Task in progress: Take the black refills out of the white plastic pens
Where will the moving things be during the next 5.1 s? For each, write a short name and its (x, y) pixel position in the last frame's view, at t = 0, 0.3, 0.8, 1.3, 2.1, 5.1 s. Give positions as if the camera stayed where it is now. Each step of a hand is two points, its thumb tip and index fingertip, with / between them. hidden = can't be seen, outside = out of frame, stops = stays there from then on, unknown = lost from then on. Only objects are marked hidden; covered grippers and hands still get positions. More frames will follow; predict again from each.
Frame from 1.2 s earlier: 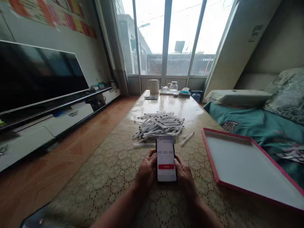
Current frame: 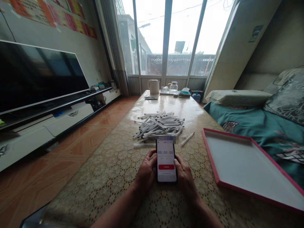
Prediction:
left hand: (159, 154)/(157, 151) (159, 154)/(157, 151) (159, 154)/(157, 151) (159, 154)/(157, 151) (156, 152)/(156, 148) (181, 182)/(184, 180)
right hand: (176, 159)/(170, 155) (175, 159)/(170, 155) (175, 159)/(170, 155) (175, 159)/(170, 154) (181, 155)/(165, 161) (233, 170)/(237, 164)

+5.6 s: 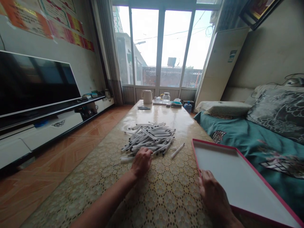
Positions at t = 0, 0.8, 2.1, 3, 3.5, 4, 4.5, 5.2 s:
pink-rimmed box lid: (234, 175) (207, 168) stops
white plastic pen: hidden hidden (164, 172) (151, 171) (141, 171) stops
left hand: (154, 159)/(156, 157) (150, 157)/(152, 156) (134, 172)/(132, 185) (149, 174)/(151, 173) (137, 168)/(139, 168) stops
right hand: (200, 179)/(197, 172) (183, 180)/(178, 171) (163, 177)/(166, 181) (154, 176)/(154, 181) (156, 175)/(156, 187) (154, 175)/(155, 181) (155, 175)/(154, 177) (155, 175)/(156, 177)

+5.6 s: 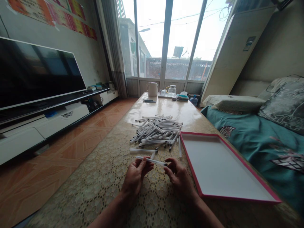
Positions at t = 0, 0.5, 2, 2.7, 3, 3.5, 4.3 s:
white plastic pen: (152, 161) (152, 160) (133, 161) (134, 161) (140, 156) stops
white plastic pen: (143, 150) (143, 150) (143, 150) (143, 150) (143, 150) (145, 151) (153, 171)
left hand: (149, 158)/(149, 159) (149, 158)/(149, 159) (135, 152)/(135, 155) (138, 155)/(132, 149) (140, 157)/(142, 151) (142, 150)/(145, 152) (146, 172)/(146, 175)
right hand: (166, 166)/(165, 166) (167, 164)/(165, 168) (183, 160)/(182, 156) (169, 165)/(167, 168) (165, 166)/(163, 167) (166, 165)/(164, 166) (164, 172)/(167, 179)

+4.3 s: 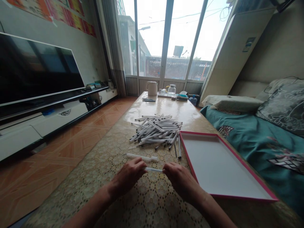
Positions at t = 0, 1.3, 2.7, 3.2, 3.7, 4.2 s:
white plastic pen: (153, 170) (153, 175) (153, 163) (148, 161) stops
left hand: (146, 171)/(146, 173) (151, 171)/(143, 181) (154, 164)/(156, 163) (145, 157)/(144, 159) stops
right hand: (164, 171)/(167, 178) (155, 178)/(160, 187) (158, 171)/(156, 173) (163, 167)/(162, 177) (163, 167)/(163, 175) (163, 167)/(162, 169)

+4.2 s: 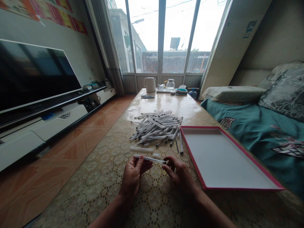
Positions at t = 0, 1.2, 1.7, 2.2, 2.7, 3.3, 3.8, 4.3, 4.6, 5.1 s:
white plastic pen: (150, 159) (150, 158) (137, 153) (143, 158) (146, 153) stops
white plastic pen: (181, 142) (181, 142) (181, 142) (181, 142) (181, 142) (179, 141) (183, 158) (164, 151) (157, 171) (155, 174)
black pen refill: hidden hidden (162, 157) (180, 148) (175, 147) stops
left hand: (145, 156)/(145, 160) (146, 155)/(145, 158) (132, 151)/(131, 154) (145, 156)/(140, 150) (143, 156)/(139, 149) (145, 157)/(145, 156) (149, 162)/(150, 160) (148, 161)/(150, 155) (155, 172)/(157, 172) (154, 174)/(150, 181)
right hand: (165, 164)/(165, 166) (165, 165)/(163, 167) (175, 161)/(176, 166) (185, 154)/(187, 156) (187, 146)/(182, 147) (181, 142)/(179, 144) (183, 155)/(183, 157) (171, 157)/(167, 157) (163, 173)/(165, 178) (159, 178)/(163, 181)

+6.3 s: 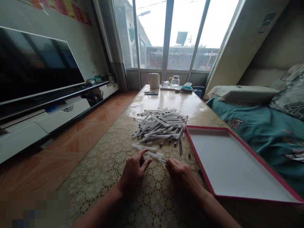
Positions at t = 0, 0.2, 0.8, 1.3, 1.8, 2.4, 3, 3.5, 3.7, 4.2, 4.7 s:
white plastic pen: (160, 160) (161, 161) (155, 158) (155, 158) (155, 159) (155, 159) (155, 158) (155, 158) (150, 154) (145, 150) (149, 152)
black pen refill: hidden hidden hidden hidden hidden hidden hidden hidden (165, 158) (168, 154) (198, 147)
left hand: (151, 159)/(150, 152) (153, 161)/(151, 152) (147, 156)/(147, 155) (148, 156)/(146, 157) (148, 156)/(146, 157) (148, 157)/(146, 157) (148, 157)/(147, 157) (147, 155)/(146, 155) (145, 154)/(144, 154) (139, 150)/(138, 148) (145, 156)/(144, 154)
right hand: (169, 165)/(168, 169) (167, 167)/(164, 164) (173, 162)/(173, 172) (171, 165)/(172, 169) (171, 164)/(171, 167) (172, 164)/(172, 168) (173, 162)/(172, 170) (173, 162)/(173, 171) (173, 162)/(173, 162) (179, 157)/(181, 163) (202, 152)/(205, 154)

